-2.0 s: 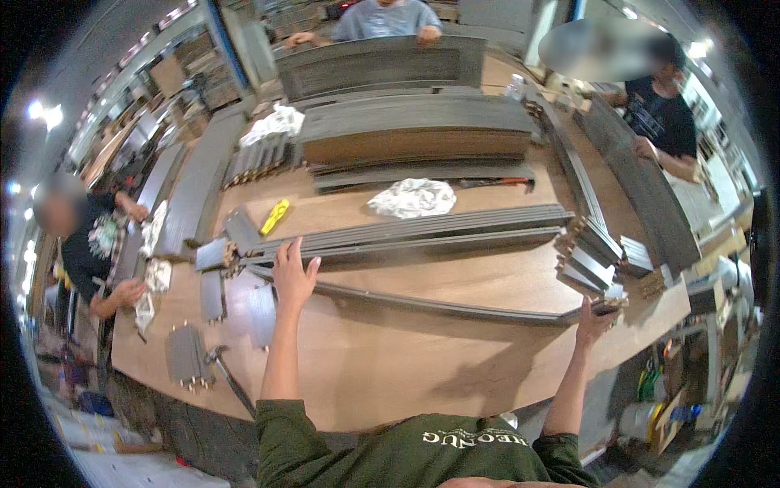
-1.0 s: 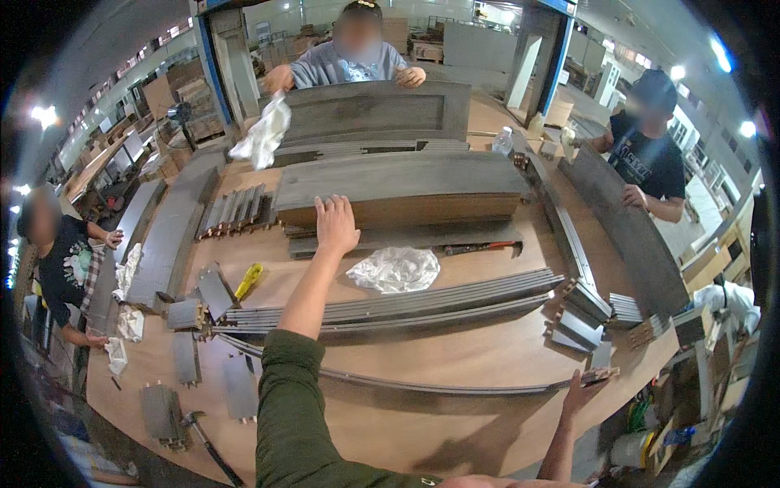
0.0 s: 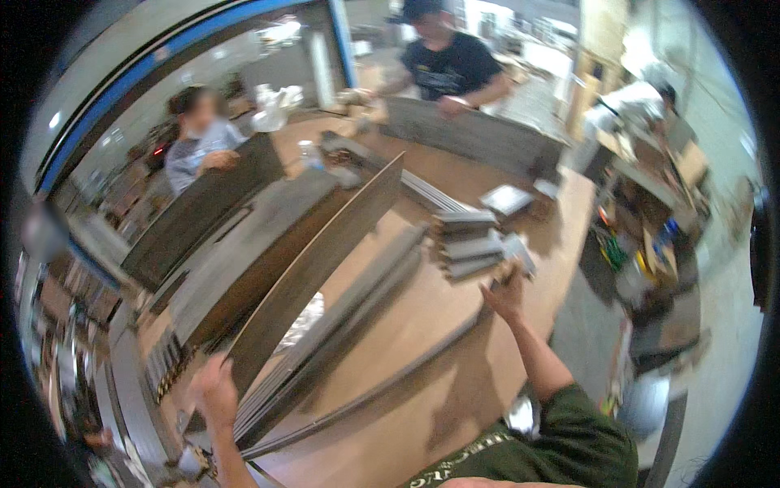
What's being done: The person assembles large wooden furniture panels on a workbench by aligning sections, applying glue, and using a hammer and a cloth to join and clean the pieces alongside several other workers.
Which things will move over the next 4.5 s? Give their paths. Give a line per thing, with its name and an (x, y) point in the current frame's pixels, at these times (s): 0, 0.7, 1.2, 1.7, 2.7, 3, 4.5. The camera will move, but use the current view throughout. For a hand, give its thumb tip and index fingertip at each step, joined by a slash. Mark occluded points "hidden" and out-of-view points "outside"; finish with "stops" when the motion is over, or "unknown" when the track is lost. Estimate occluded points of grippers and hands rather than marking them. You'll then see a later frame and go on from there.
thin wide gray wooden panel: (311, 274) (438, 351) (437, 350) (428, 352) (433, 345) (385, 359) (360, 422)
left hand: (226, 365)/(224, 357) (280, 446)/(275, 434) (270, 435)/(266, 424) (274, 422)/(274, 411) (319, 403)/(304, 395) (329, 382)/(299, 381) (288, 473)/(262, 477)
right hand: (479, 283)/(509, 257) (507, 268)/(509, 242) (510, 256)/(509, 244) (507, 253)/(507, 249) (506, 251)/(505, 250) (506, 243)/(504, 244) (403, 393)/(394, 358)

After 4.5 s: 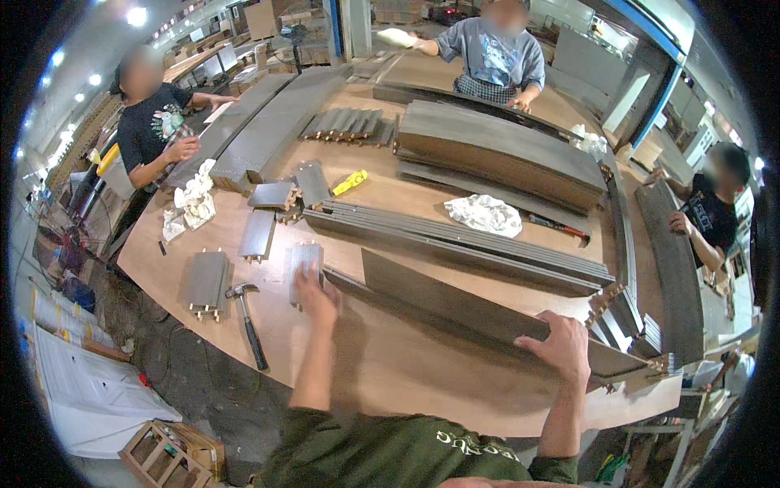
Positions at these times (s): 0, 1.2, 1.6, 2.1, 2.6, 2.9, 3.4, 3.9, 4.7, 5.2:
thin wide gray wooden panel: (481, 323) (478, 312) (478, 307) (470, 306) (473, 313) (470, 317) (467, 319) (460, 325) (453, 358) (502, 372)
short gray rail with dowels: (208, 278) (253, 261) (278, 246) (257, 205) (327, 255) (340, 237) (342, 236) (343, 258) (312, 301) (312, 301)
long gray frame rail: (451, 255) (451, 255) (451, 255) (451, 255) (451, 255) (451, 255) (451, 255) (451, 255) (451, 255) (447, 239)
left hand: (333, 285)/(312, 264) (261, 283)/(226, 278) (288, 258)/(253, 239) (262, 229)/(223, 216) (309, 195)/(313, 206) (291, 190)/(306, 204) (287, 194)/(306, 206) (296, 218)/(313, 228) (233, 201)/(270, 223) (451, 263)/(454, 245)
right hand: (520, 343)/(540, 317) (495, 313)/(510, 296) (492, 308)/(507, 293) (485, 311)/(498, 297) (491, 313)/(506, 301) (487, 317)/(502, 304) (488, 317)/(503, 308) (490, 316)/(504, 308) (486, 368)/(491, 363) (471, 377)/(485, 371)

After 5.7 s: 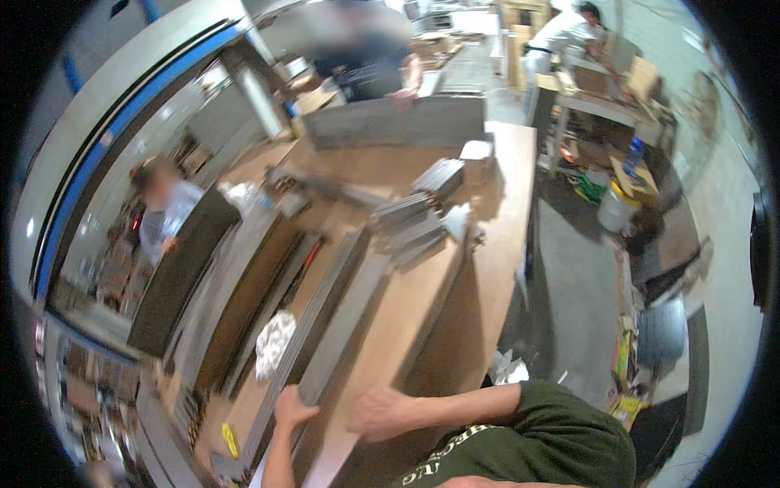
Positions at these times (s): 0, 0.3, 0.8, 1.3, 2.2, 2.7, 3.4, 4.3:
long gray frame rail with attached end piece: (313, 448) (313, 448) (313, 448) (313, 448) (313, 448) (313, 448) (313, 448) (360, 485)
thin wide gray wooden panel: (414, 354) (393, 343) (383, 337) (374, 347) (376, 369) (376, 369) (376, 369) (357, 389)
long gray frame rail: (331, 348) (314, 318) (355, 320) (347, 320) (365, 326) (395, 322) (332, 389) (312, 452)
left hand: (316, 409)/(299, 390) (291, 402)/(263, 367) (325, 391)/(295, 347) (317, 395)/(284, 350) (337, 411)/(301, 368) (356, 410)/(327, 378) (343, 405)/(299, 402) outside
right hand: (369, 434)/(367, 424) (352, 429)/(346, 417) (345, 432)/(337, 414) (344, 433)/(338, 416) (437, 160)/(429, 172) (457, 164)/(449, 165) (438, 162)/(432, 148) outside/(278, 471)

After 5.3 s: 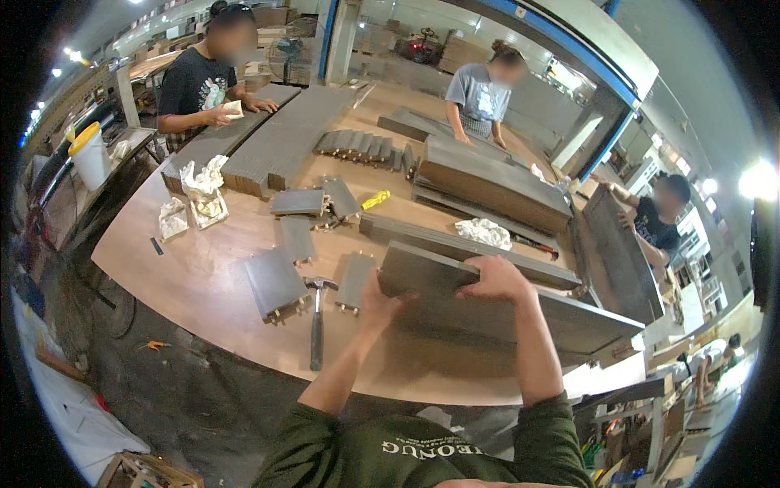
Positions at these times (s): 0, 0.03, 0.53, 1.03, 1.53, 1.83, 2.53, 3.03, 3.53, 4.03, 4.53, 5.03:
long gray frame rail with attached end piece: (475, 342) (473, 338) (477, 336) (486, 337) (486, 337) (489, 344) (507, 360) (569, 278) (545, 305) (550, 320) (620, 282) (550, 333)
thin wide gray wooden panel: (500, 325) (497, 323) (500, 319) (501, 319) (501, 319) (490, 374) (483, 389) (543, 322) (525, 336) (545, 347) (589, 328) (542, 359)
short gray rail with dowels: (396, 303) (394, 301) (393, 290) (388, 291) (388, 291) (375, 344) (344, 337) hidden hidden hidden hidden (454, 343)
long gray frame rail: (506, 296) (504, 295) (504, 294) (508, 295) (508, 295) (484, 402) (460, 427) (520, 362) (520, 362) (545, 370) (582, 362) (540, 379)
white wiping cloth: (435, 427) (435, 427) (435, 427) (435, 427) (435, 427) (435, 427) (435, 427) (435, 427) (435, 427) (440, 437) (444, 445) (449, 454)
left hand: (415, 294)/(391, 271) (414, 294)/(390, 271) (524, 154)/(515, 111) (434, 229)/(426, 201) (459, 288)/(444, 253) (398, 402)/(407, 378) (461, 364)/(460, 330) (511, 310)/(513, 260) (478, 324)/(470, 292) (559, 340)/(558, 323) (619, 321)/(615, 291) (574, 342)/(576, 324)
right hand: (458, 294)/(464, 268) (459, 294)/(462, 270) (461, 293)/(469, 276) (500, 219)/(501, 228) (520, 259)/(523, 265) (572, 396)/(587, 411) (483, 435)/(479, 433) (503, 372)/(491, 372) (598, 348)/(596, 350) (625, 348)/(624, 342) (615, 334)/(617, 318) (541, 437)/(527, 428)

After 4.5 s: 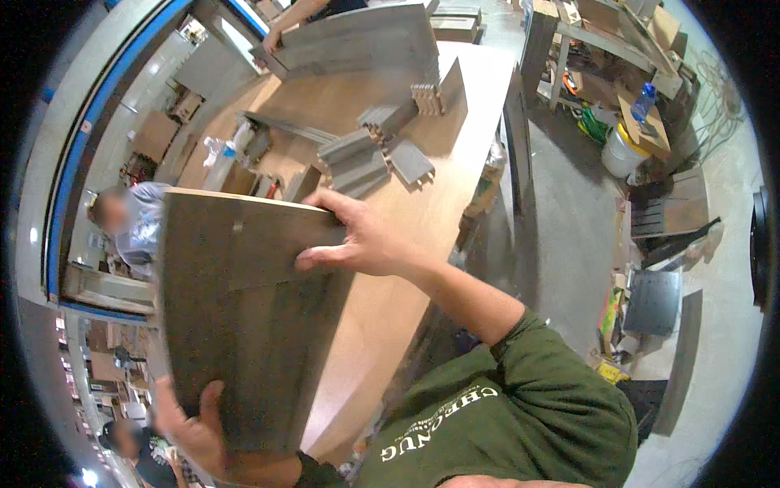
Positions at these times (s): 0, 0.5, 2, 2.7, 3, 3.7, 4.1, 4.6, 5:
long gray frame rail with attached end piece: (179, 354) (289, 352) (304, 345) (301, 340) (305, 344) (292, 347) (292, 334) (288, 360) (290, 350)
thin wide gray wooden panel: (253, 372) (327, 358) (336, 348) (335, 352) (341, 356) (330, 358) (332, 340) (320, 368) (326, 359)
long gray frame rail: (311, 372) (345, 380) hidden hidden hidden hidden hidden (333, 386) (340, 381)
white wiping cloth: (474, 359) (502, 326) (423, 236) (437, 255) (412, 236) (408, 243) (431, 244) (444, 245) (422, 234)
left hand: (220, 382)/(189, 369) (315, 313)/(281, 319) (327, 316)/(294, 330) (321, 319)/(290, 333) (332, 322)/(298, 335) (326, 321)/(290, 333) (325, 310)/(290, 325) (321, 308)/(286, 319) (326, 307)/(293, 318)
right hand: (302, 265)/(301, 215) (515, 264)/(495, 271) (378, 228)/(377, 206) (388, 244)/(383, 222) (369, 229)/(362, 195) (368, 221)/(361, 213) (384, 218)/(379, 212) (397, 237)/(395, 226) (371, 211)/(370, 186)

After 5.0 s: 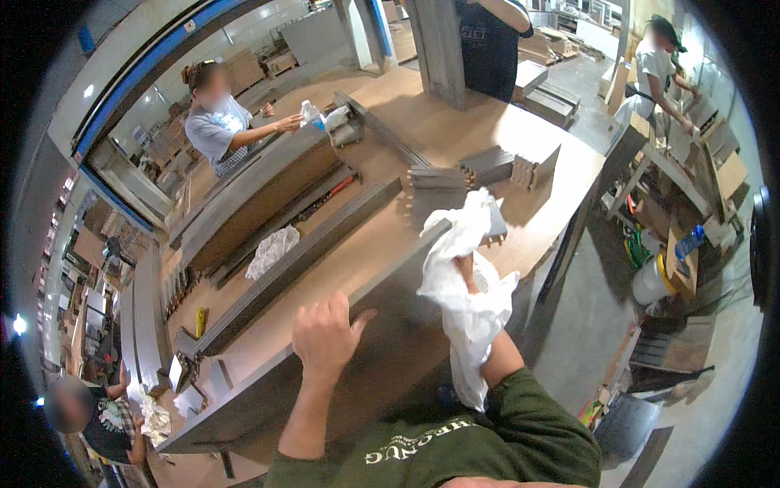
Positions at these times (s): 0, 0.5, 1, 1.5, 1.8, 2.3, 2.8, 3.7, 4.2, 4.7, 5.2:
long gray frame rail with attached end piece: (317, 342) (319, 348) (289, 380) (259, 397) (238, 405) (221, 414) (215, 391) (237, 387) (244, 383) (245, 377) (250, 371)
thin wide gray wooden panel: (347, 364) (350, 365) (303, 398) (272, 411) (263, 422) (241, 430) (235, 413) (251, 402) (258, 400) (262, 394) (268, 390)
short gray rail with dowels: (201, 445) (207, 451) (196, 459) (194, 461) (198, 458) (203, 452) (204, 429) (196, 435) stops
long gray frame rail: (353, 389) (355, 393) (318, 414) (289, 428) (276, 439) (258, 449) (253, 433) (263, 419) (271, 417) (275, 413) (281, 410)
white wiping cloth: (466, 287) (483, 298) (478, 291) (502, 360) hidden hidden hidden hidden hidden hidden hidden
black-handled claw hammer: (227, 464) (227, 464) (227, 464) (227, 464) (227, 464) (231, 455) (198, 447) (161, 442) (145, 441) (157, 439) (154, 433)
left hand: (375, 317)/(340, 314) (379, 318)/(342, 316) (384, 313)/(353, 307) (317, 369)/(290, 348) (253, 394)/(226, 385) (238, 464)/(227, 459) (206, 453)/(214, 454) (172, 459)/(168, 460) (155, 456)/(156, 457) (166, 456)/(163, 455) (164, 452)/(161, 451)
right hand: (438, 249)/(445, 227) (453, 276)/(457, 261) (446, 282)/(447, 269) (513, 296)/(518, 285) (490, 312)/(496, 291) (218, 434)/(208, 409) (207, 414)/(198, 394) stops

